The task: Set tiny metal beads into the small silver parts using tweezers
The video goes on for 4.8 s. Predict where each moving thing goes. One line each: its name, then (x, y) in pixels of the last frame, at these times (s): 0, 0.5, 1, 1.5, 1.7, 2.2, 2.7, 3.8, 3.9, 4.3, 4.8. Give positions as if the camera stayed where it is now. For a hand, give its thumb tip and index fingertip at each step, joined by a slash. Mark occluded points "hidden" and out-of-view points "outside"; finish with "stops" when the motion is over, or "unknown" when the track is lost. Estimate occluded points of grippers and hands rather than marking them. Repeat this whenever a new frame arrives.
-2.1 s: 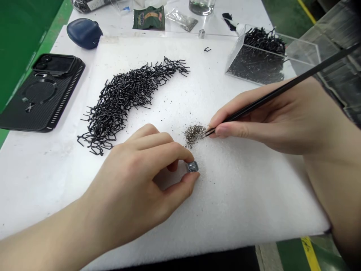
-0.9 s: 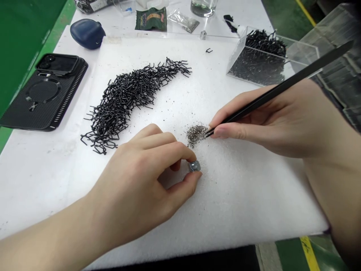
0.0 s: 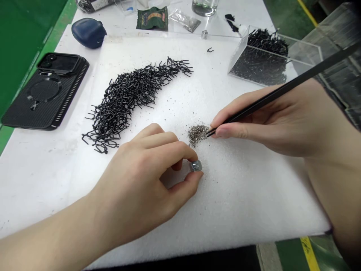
black tweezers: (281, 90) (282, 92) (281, 92) (281, 93) (280, 93) (281, 91) (271, 113) (273, 108) (276, 94) (276, 95) (273, 96)
right hand: (213, 139)/(213, 129) (215, 140)/(214, 130) (215, 139)/(213, 129) (214, 140)/(213, 130) (212, 139)/(212, 129) (214, 138)/(215, 129) (211, 158)/(212, 158) (213, 155)/(212, 151) (211, 144)/(213, 141) (209, 146)/(210, 136) (210, 143)/(212, 137)

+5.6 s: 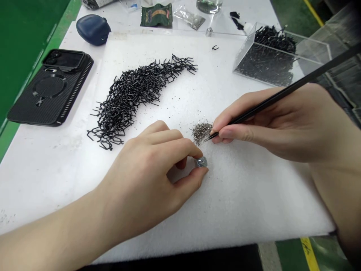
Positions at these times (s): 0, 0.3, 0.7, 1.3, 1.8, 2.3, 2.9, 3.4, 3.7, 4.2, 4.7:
black tweezers: (283, 93) (281, 106) (281, 112) (278, 114) (278, 114) (276, 115) (288, 94) (287, 97) (286, 95) (275, 113) (274, 115)
right hand: (215, 143)/(217, 136) (220, 153)/(222, 151) (220, 160)/(216, 156) (218, 158)/(217, 157) (221, 159)/(218, 158) (219, 159)/(216, 157) (222, 141)/(225, 135) (219, 138)/(220, 134) (220, 139)/(220, 132) (218, 156)/(219, 154) (217, 157)/(218, 155)

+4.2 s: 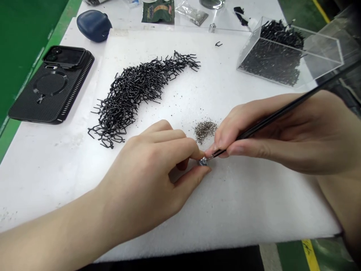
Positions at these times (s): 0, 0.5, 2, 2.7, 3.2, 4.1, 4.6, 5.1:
black tweezers: (284, 110) (282, 112) (301, 87) (305, 87) (293, 106) (287, 108) hidden (252, 152)
right hand: (221, 155)/(223, 153) (220, 156)/(221, 154) (229, 132)/(231, 129) (231, 136)/(232, 134) (223, 157)/(224, 157) (221, 156)/(219, 156) (260, 107)/(260, 97) (260, 127)/(236, 130)

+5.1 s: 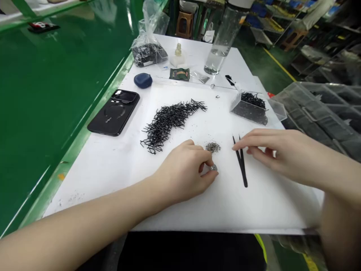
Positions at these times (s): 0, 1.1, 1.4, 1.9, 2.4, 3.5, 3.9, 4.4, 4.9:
small silver block part: (213, 168) (212, 167) (213, 152) (213, 140) (216, 142) (215, 138) (215, 139) (215, 141) (217, 144)
small black bent piece: hidden (219, 126) (240, 125) (232, 120) (231, 133) (227, 134) (227, 137) (227, 138) (228, 143)
left hand: (213, 171)/(211, 172) (213, 171)/(215, 169) (215, 157)/(216, 152) (217, 147)/(220, 131) (219, 148)/(221, 137) (222, 143)/(219, 134) (224, 144)/(217, 135) (224, 144)/(217, 136) (221, 150)/(219, 139)
right hand: (248, 146)/(234, 147) (222, 123)/(220, 125) (239, 126)/(242, 120) (231, 124)/(234, 118) (232, 137)/(234, 129) (230, 139)/(233, 132) (227, 143)/(241, 122) (227, 142)/(241, 119) (226, 149)/(238, 136)

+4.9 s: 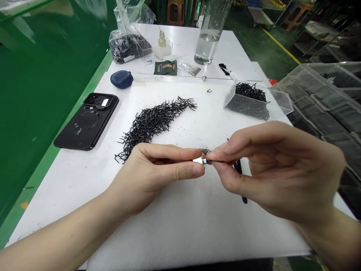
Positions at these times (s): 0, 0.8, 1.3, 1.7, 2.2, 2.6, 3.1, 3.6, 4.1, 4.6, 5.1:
black tweezers: (238, 169) (238, 169) (238, 169) (238, 169) (238, 169) (238, 169) (238, 169) (238, 169) (238, 169) (238, 169) (301, 156)
small silver block part: (200, 161) (199, 167) (200, 163) (199, 161) (207, 181) (205, 189) (205, 187) (205, 187) (205, 187) (206, 186) (202, 181)
small black bent piece: (214, 161) (214, 169) (215, 165) (216, 162) (236, 124) (226, 134) (224, 136) (229, 139) (281, 68) hidden hidden
left hand: (206, 169)/(203, 155) (207, 176)/(201, 161) (210, 174)/(202, 159) (212, 172)/(202, 153) (217, 187)/(227, 184) (209, 191)/(218, 187) (205, 193)/(230, 143) (183, 167)/(231, 147) (193, 167)/(214, 138) (200, 191)/(219, 180) (201, 182)/(207, 176)
right hand: (214, 165)/(225, 156) (217, 169)/(221, 171) (216, 165)/(221, 161) (215, 165)/(227, 148) (239, 124)/(258, 91) (224, 138)/(237, 105) (222, 141)/(233, 108) (223, 147)/(235, 122) (277, 79)/(282, 77) (280, 97)/(276, 95) (243, 133)/(234, 132)

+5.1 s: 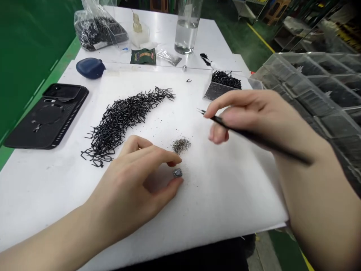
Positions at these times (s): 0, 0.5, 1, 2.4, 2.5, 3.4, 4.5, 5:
black tweezers: (255, 137) (235, 113) (222, 117) (222, 118) (223, 118) (223, 118) (221, 134) (219, 133)
right hand: (214, 121)/(206, 120) (201, 137)/(194, 137) (196, 144)/(191, 142) (194, 146)/(189, 142) (195, 145)/(189, 141) (195, 146)/(189, 141) (194, 168)/(183, 166) (193, 165)/(184, 166)

